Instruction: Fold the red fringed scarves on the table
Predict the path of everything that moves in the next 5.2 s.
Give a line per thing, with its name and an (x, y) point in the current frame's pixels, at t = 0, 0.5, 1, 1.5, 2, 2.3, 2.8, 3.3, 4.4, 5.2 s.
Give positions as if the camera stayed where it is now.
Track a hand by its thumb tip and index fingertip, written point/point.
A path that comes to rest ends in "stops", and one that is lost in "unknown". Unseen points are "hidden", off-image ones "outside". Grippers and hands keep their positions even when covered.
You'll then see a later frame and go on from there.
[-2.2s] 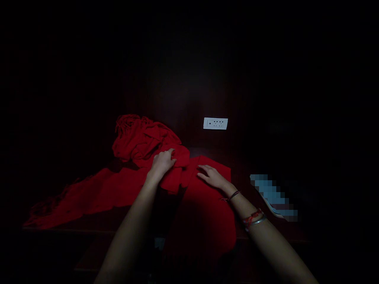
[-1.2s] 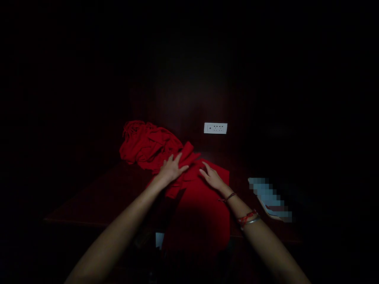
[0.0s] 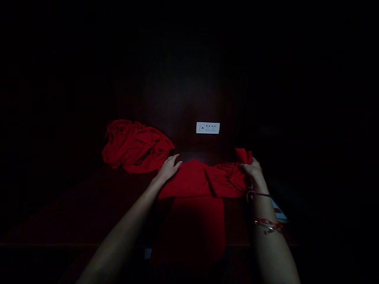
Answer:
left hand: (182, 162)/(180, 154) (186, 179)/(185, 170) (182, 169)/(182, 160) (189, 181)/(188, 173) (179, 180)/(177, 171) (191, 182)/(186, 173) (184, 175)/(182, 167) (181, 175)/(177, 170) (182, 173)/(182, 166) (182, 186)/(184, 176)

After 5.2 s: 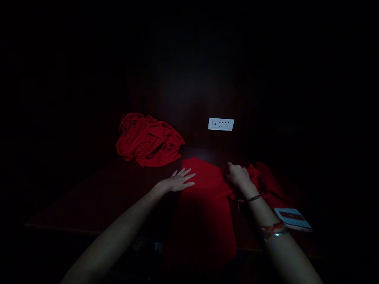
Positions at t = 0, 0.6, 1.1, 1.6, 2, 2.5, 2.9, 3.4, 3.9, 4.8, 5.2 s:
right hand: (229, 173)/(229, 167) (220, 172)/(223, 170) (252, 160)/(250, 160) unknown

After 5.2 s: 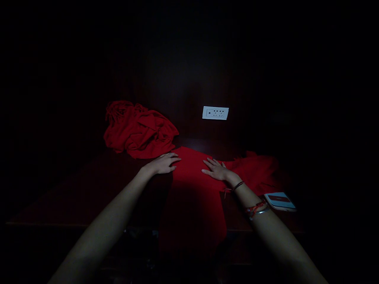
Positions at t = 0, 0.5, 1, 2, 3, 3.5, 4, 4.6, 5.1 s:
left hand: (180, 169)/(183, 161) (174, 177)/(184, 166) (183, 171)/(187, 163) (185, 169)/(187, 160) (187, 170)/(189, 162) (186, 168)/(188, 158) (175, 151)/(177, 150) (182, 141)/(183, 143) (184, 143)/(185, 145)

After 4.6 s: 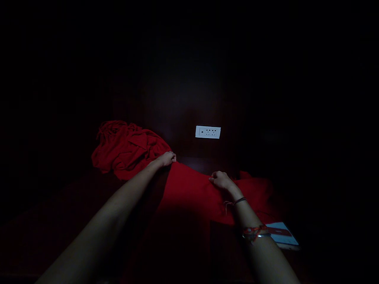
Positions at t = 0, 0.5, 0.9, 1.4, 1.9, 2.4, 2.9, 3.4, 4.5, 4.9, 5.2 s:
red fringed scarf: (192, 204) (194, 203) (195, 204) (194, 205) (191, 208) (190, 208) (187, 207) (187, 206) (188, 207) stops
left hand: (173, 160)/(174, 162) (176, 162)/(177, 164) (185, 166)/(186, 160) (187, 183)/(189, 175) (177, 187)/(179, 179) (177, 182)/(179, 174) (177, 184)/(181, 177) (182, 199)/(180, 179) (181, 191)/(182, 180) stops
right hand: (210, 179)/(211, 181) (212, 182)/(214, 182) (215, 180)/(218, 180) (216, 183)/(216, 183) (212, 179)/(210, 174) (186, 188)/(188, 179) (187, 189)/(191, 177) (198, 198)/(201, 185) (198, 195)/(199, 185) (188, 194)/(189, 184) (211, 197)/(213, 187)

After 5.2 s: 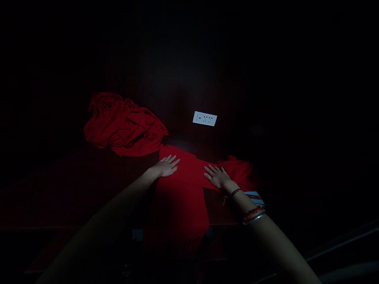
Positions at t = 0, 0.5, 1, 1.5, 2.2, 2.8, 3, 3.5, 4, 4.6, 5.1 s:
left hand: (178, 167)/(179, 160) (183, 170)/(185, 162) (186, 170)/(185, 162) (180, 169)/(177, 159) (166, 156)/(165, 151) (164, 153)/(165, 151) (162, 151)/(162, 149) (164, 148)/(164, 146) (172, 167)/(174, 157) (172, 167)/(174, 160) (166, 166)/(157, 160)
right hand: (206, 174)/(206, 167) (229, 167)/(228, 163) (199, 161)/(200, 156) unknown

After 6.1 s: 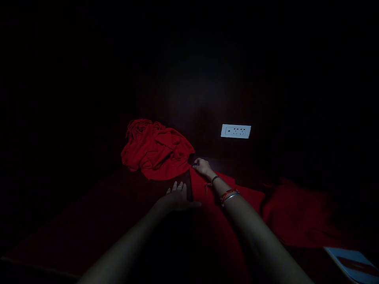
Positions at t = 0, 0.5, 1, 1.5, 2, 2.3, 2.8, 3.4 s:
right hand: (194, 167)/(194, 164) (194, 165)/(193, 162) (199, 168)/(198, 166) (216, 181)/(217, 178) (228, 176)/(228, 177) (231, 185)/(230, 180) (248, 188)/(241, 178) (222, 208)/(220, 190)

